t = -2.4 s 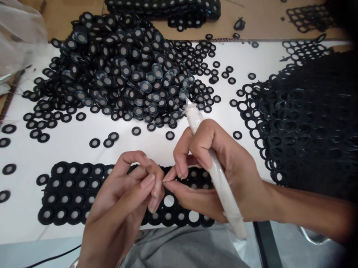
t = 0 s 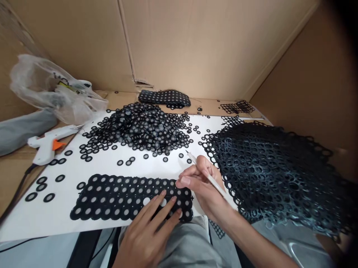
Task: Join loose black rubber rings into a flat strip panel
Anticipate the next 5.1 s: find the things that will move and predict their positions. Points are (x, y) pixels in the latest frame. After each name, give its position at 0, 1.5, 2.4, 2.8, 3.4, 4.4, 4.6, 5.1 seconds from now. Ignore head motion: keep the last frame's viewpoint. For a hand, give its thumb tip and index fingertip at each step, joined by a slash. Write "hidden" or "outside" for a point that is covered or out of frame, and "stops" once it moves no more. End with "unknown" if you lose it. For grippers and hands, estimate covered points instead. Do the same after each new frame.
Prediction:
white craft knife: (210, 178) (200, 198) (178, 200) (180, 192) (179, 197) (170, 211) (187, 214) (146, 194)
black rubber ring strip panel: (133, 198) (156, 200) (156, 200) (156, 200) (156, 200) (157, 200) (158, 201) (157, 203)
left hand: (160, 221)/(180, 213) (151, 198)/(156, 193) (129, 188)/(134, 188) (121, 187)/(122, 181) (149, 192)/(150, 190) unknown
right hand: (181, 180)/(202, 178) (169, 191)/(191, 193) (150, 197)/(171, 197) (155, 188)/(173, 187) (155, 191)/(170, 192) (159, 213)/(160, 213) (162, 204)/(165, 215) (134, 188)/(132, 189)

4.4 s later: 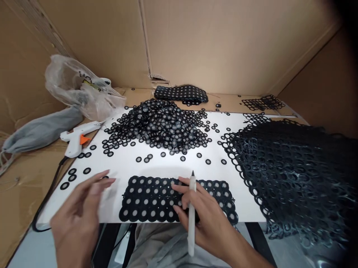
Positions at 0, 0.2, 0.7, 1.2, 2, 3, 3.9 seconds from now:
white craft knife: (192, 213) (213, 219) (169, 194) (156, 191) (160, 193) (162, 192) (175, 196)
right hand: (179, 212)/(181, 213) (184, 206)/(188, 216) (156, 187)/(154, 187) (144, 188)/(143, 189) (157, 189)/(151, 195) (158, 189)/(150, 201) (164, 186)/(171, 207)

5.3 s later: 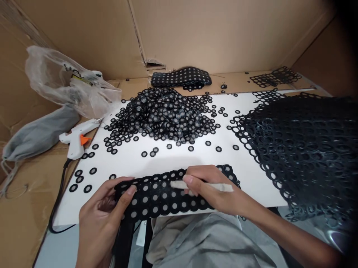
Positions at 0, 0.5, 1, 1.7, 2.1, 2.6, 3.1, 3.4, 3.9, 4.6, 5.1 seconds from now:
white craft knife: (200, 186) (208, 180) (205, 185) (226, 198) (218, 196) (235, 192) (231, 193) (228, 194) (240, 193) (238, 197) (252, 197)
right hand: (184, 176)/(194, 198) (197, 164)/(211, 189) (188, 174)/(197, 197) (203, 189)/(213, 208) (200, 192)/(207, 203) (221, 186)/(232, 203) (216, 191)/(226, 205) (215, 193)/(222, 206) (227, 188)/(234, 202) (218, 195)/(226, 205) (236, 193)/(236, 202)

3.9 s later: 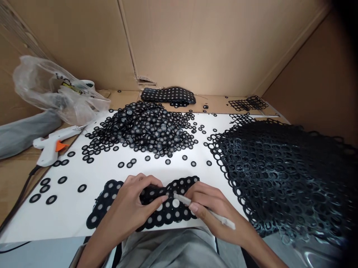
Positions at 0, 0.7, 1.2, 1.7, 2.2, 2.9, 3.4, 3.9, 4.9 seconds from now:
white craft knife: (202, 211) (201, 214) (213, 215) (201, 219) (219, 215) (228, 214) (215, 218) (236, 215) (253, 221)
left hand: (163, 194)/(160, 190) (161, 194)/(159, 194) (161, 194)/(165, 187) (168, 194)/(166, 193) (174, 196)/(174, 187) (175, 189)/(183, 181) (184, 192)/(184, 192) (185, 187)/(194, 188) (199, 188)/(209, 183)
right hand: (191, 205)/(197, 219) (183, 212)/(190, 223) (199, 210)/(200, 219) (182, 214)/(190, 217) (205, 212)/(206, 220) (213, 209)/(214, 219) (196, 213)/(204, 215) (224, 209)/(228, 220) (235, 215)/(246, 228)

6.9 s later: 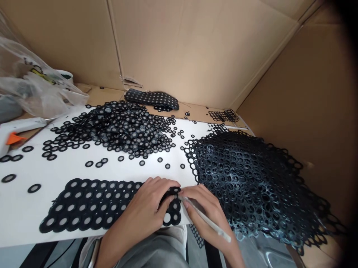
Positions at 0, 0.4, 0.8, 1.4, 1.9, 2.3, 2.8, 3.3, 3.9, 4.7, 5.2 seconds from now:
white craft knife: (205, 217) (204, 217) (205, 216) (219, 215) (214, 216) (214, 216) (210, 216) (210, 213) (210, 212) (207, 214) (210, 215)
left hand: (170, 193)/(180, 190) (171, 193)/(181, 189) (169, 193)/(180, 182) (173, 196)/(181, 195) (175, 199)/(181, 202) (175, 200)/(180, 204) (173, 196)/(179, 202) (172, 196)/(181, 200) (171, 196)/(178, 201) stops
right hand: (187, 202)/(180, 199) (187, 201)/(179, 198) (188, 199)/(179, 196) (200, 197)/(196, 192) (192, 206)/(194, 204) (193, 208)/(195, 207) (193, 212)/(195, 208) (198, 211)/(199, 208) (200, 211)/(201, 210) (199, 215)/(199, 208) (202, 215)/(202, 208)

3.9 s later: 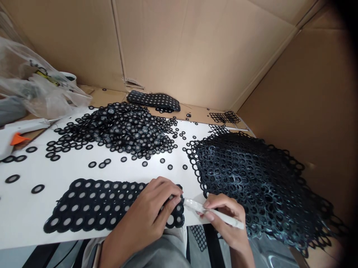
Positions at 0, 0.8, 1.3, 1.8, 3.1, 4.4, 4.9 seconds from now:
white craft knife: (214, 213) (212, 214) (215, 216) (215, 214) (260, 203) (236, 174) (241, 171)
right hand: (204, 212)/(205, 211) (203, 216)/(203, 209) (206, 216)/(206, 209) (210, 215)/(208, 212) (255, 192)/(238, 194) (234, 166)/(224, 175) (237, 164)/(227, 174)

